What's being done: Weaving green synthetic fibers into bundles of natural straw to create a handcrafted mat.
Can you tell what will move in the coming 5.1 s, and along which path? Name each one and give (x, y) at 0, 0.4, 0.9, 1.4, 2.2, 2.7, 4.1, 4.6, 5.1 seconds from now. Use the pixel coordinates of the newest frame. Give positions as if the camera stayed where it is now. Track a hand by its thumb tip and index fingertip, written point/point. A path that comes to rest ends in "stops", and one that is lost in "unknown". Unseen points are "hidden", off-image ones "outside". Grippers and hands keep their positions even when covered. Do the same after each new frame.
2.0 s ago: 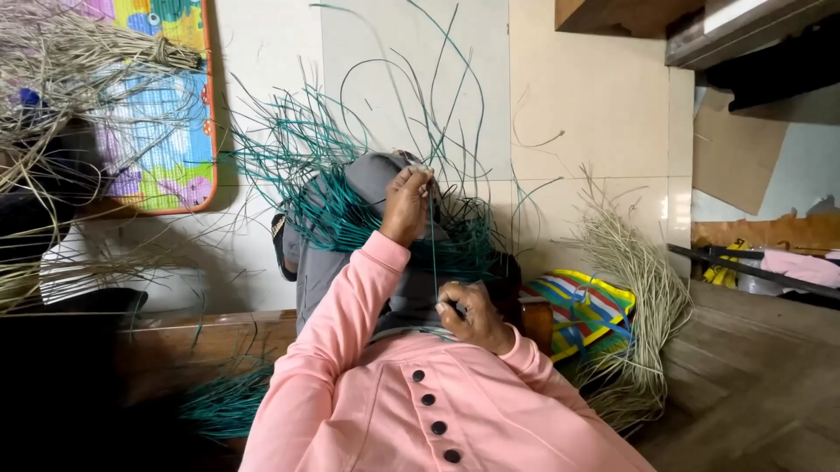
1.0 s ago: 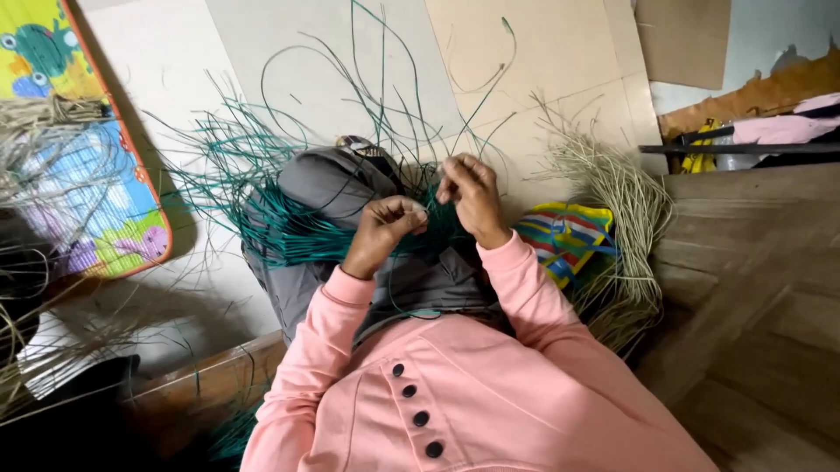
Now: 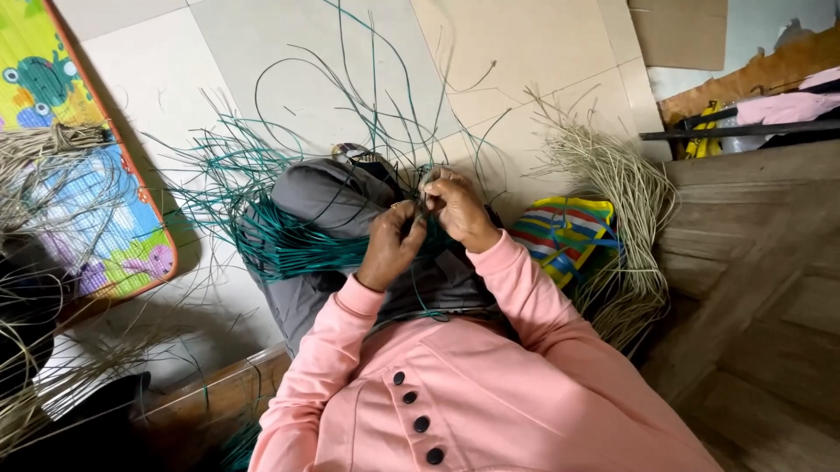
green synthetic fiber strand: (423, 207) (425, 212) (439, 216) (401, 194) (403, 193) (403, 209) (372, 214) (365, 216) (365, 212)
left hand: (418, 219)/(418, 232) (422, 232)/(421, 240) (424, 268)/(422, 274) (396, 200)/(403, 210) (396, 191)/(396, 193) (387, 190)/(384, 192) (304, 156)/(301, 162) (279, 154)/(274, 160) (251, 156)/(249, 155)
right hand: (425, 184)/(428, 185) (430, 175)/(434, 177) (462, 145)/(465, 147) (404, 186)/(400, 187) (404, 189)/(404, 190) (399, 207)/(424, 221) (408, 249)/(430, 259) (430, 264)/(448, 267) (475, 275)/(478, 272)

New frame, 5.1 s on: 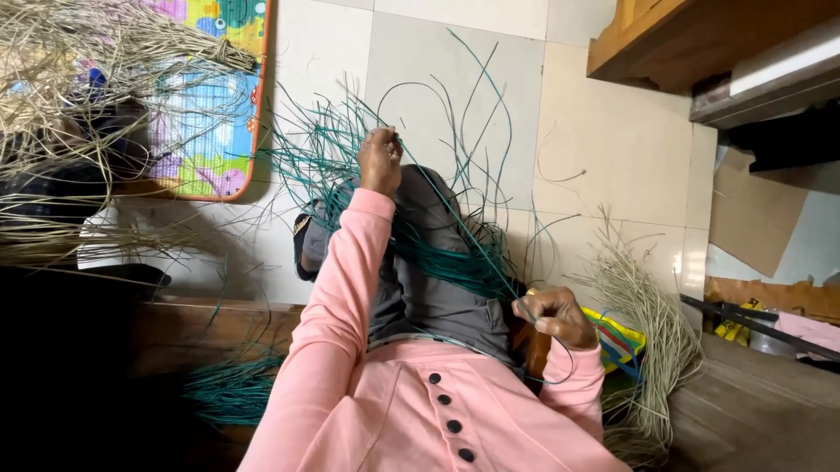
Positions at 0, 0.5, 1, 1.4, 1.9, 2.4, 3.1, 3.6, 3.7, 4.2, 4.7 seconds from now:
green synthetic fiber strand: (462, 226) (614, 122) (595, 204) (510, 232) (496, 239) (513, 241) (507, 263) (514, 267) (481, 257) (475, 260) (494, 229)
left hand: (387, 131)/(386, 130) (454, 141)/(465, 131) (510, 236)/(511, 242) (502, 232)/(499, 240) (497, 242)/(493, 248) (485, 275)/(481, 284) (393, 310)/(388, 316) (360, 307)/(370, 305) (409, 291)/(417, 288) (471, 246)/(464, 262) (450, 255)/(440, 264)
right hand: (542, 328)/(541, 327) (629, 219)/(628, 222) (699, 175)/(699, 177) (515, 234)/(516, 226) (503, 231)/(502, 223) (557, 204)/(558, 203) (625, 220)/(628, 223) (675, 217)/(687, 200) (576, 212)/(579, 198) (483, 242)/(474, 237) (540, 177)/(539, 181)

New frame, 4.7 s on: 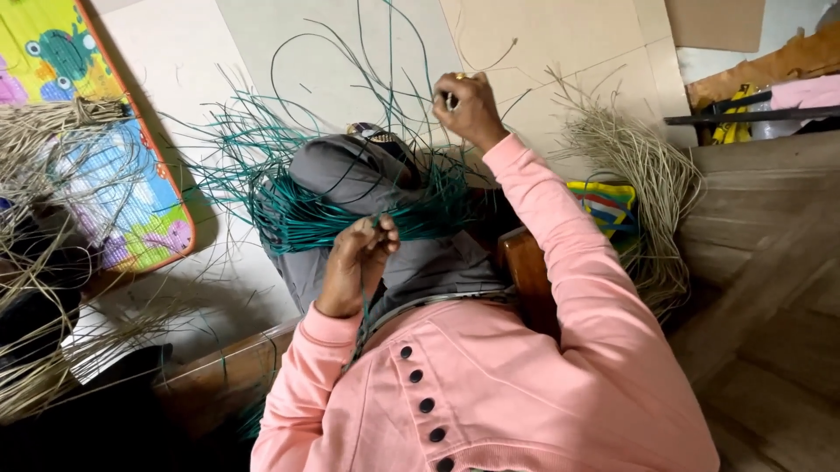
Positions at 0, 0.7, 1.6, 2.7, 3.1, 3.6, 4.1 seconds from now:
green synthetic fiber strand: (409, 177) (365, 195) (419, 165) (379, 194) (371, 183) (348, 184) (358, 164)
left hand: (370, 232)/(365, 246) (151, 321)/(158, 315) (303, 251)/(301, 228) (361, 186)/(359, 193) (336, 173)/(332, 178) (260, 169)/(264, 171) (218, 185)/(220, 187)
right hand: (436, 93)/(437, 99) (516, 106)/(518, 109) (522, 58)/(515, 71) (398, 188)/(397, 198) (410, 186)/(406, 203) (431, 195)/(433, 207) (538, 148)/(531, 152)

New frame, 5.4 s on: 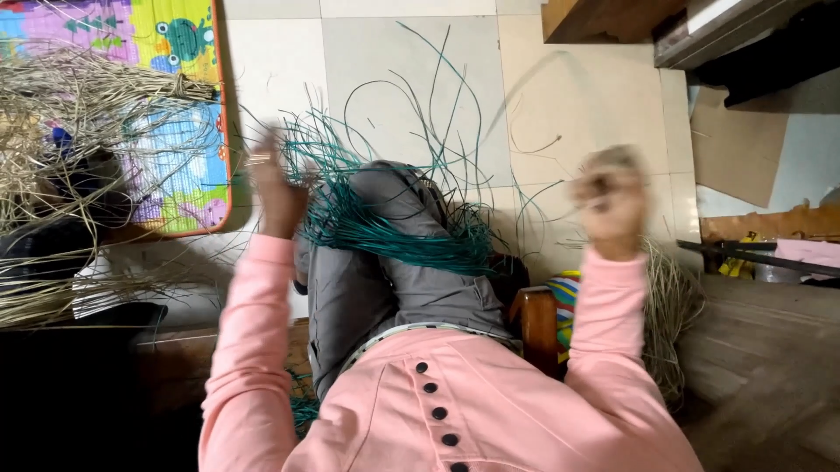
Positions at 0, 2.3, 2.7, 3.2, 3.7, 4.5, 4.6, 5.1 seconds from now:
green synthetic fiber strand: (551, 55) (493, 175) (481, 180) (457, 189) (442, 206) (333, 236) (337, 234) (409, 200)
left hand: (311, 161)/(276, 130) (236, 196)/(239, 206) (218, 208)/(224, 210) (209, 224)/(210, 221) (231, 234)/(231, 235) (279, 230)/(284, 226) (261, 203)/(265, 201) (392, 227)/(406, 243)
right hand: (625, 162)/(615, 162) (835, 174)/(819, 153) (798, 170)/(790, 178) (797, 182)/(780, 175) (693, 159)/(698, 181) (386, 250)/(385, 259) (402, 261)/(411, 266) (412, 178)/(413, 197)

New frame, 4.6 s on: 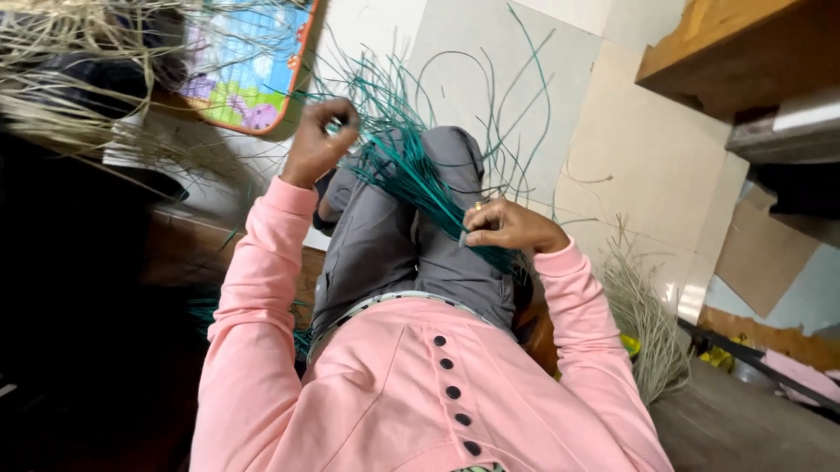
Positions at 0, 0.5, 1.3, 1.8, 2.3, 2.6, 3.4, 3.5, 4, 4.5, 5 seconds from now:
green synthetic fiber strand: (413, 190) (495, 185) (505, 189) (487, 203) (487, 206) (474, 204) stops
left hand: (354, 131)/(358, 130) (467, 205)/(473, 225) (463, 228)/(470, 233) (468, 224)/(476, 230) (399, 263)/(401, 272) (380, 218)/(387, 227) (460, 206)/(457, 232) (461, 209)/(459, 232) stops
right hand: (464, 240)/(470, 249) (509, 165)/(499, 184) (526, 177)/(514, 179) (504, 187)/(497, 192) (527, 176)/(517, 179) (502, 185)/(491, 186) (471, 207)/(469, 213) (470, 210)/(469, 214) (472, 216)/(471, 216) stops

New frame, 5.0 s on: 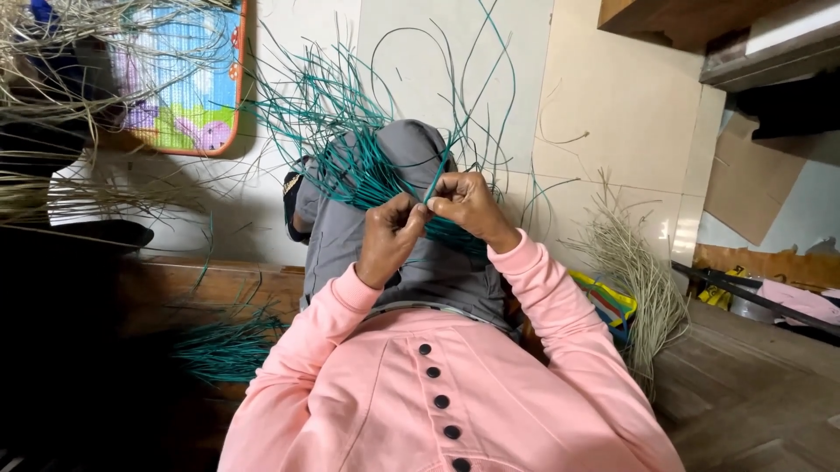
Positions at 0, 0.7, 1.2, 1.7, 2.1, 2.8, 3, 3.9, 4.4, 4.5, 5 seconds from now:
left hand: (420, 207)/(422, 226) (418, 199)/(424, 214) (417, 201)/(418, 220) (417, 201)/(420, 219) (417, 204)/(419, 222) (422, 199)/(422, 212) (423, 199)/(423, 212) (422, 199)/(420, 211) (427, 201)/(426, 203) (427, 202)/(425, 202) (417, 201)/(419, 204)

